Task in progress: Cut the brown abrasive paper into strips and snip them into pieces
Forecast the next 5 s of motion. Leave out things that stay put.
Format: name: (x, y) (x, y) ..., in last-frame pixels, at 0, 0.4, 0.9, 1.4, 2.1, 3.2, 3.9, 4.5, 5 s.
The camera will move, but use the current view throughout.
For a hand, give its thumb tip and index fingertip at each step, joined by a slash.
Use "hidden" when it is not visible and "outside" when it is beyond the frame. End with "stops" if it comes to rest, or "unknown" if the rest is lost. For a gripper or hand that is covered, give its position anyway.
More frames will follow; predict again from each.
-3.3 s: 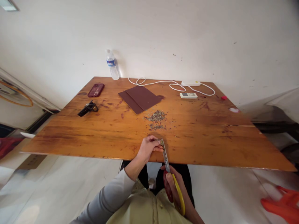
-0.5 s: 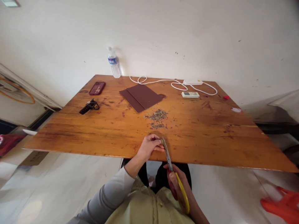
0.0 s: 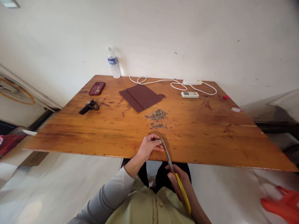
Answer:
scissors with yellow and red handles: (173, 172) (174, 173) (176, 173) (178, 174) (174, 174) (168, 167) (169, 169) stops
small strip of abrasive paper: (161, 141) (161, 140) (160, 140) (160, 141) (162, 139) (160, 140) (163, 147) stops
left hand: (164, 141)/(159, 140) (165, 143)/(159, 140) (162, 144)/(159, 138) (162, 145)/(161, 137) (165, 141)/(160, 142) (165, 140)/(159, 142) (166, 147)/(161, 148) stops

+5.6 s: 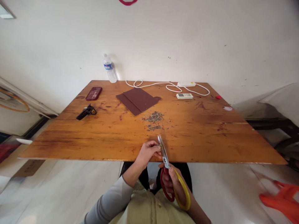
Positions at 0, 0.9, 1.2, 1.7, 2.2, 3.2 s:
right hand: (170, 165)/(160, 169) (166, 168)/(160, 168) (166, 167)/(159, 168) (167, 169)/(159, 168) stops

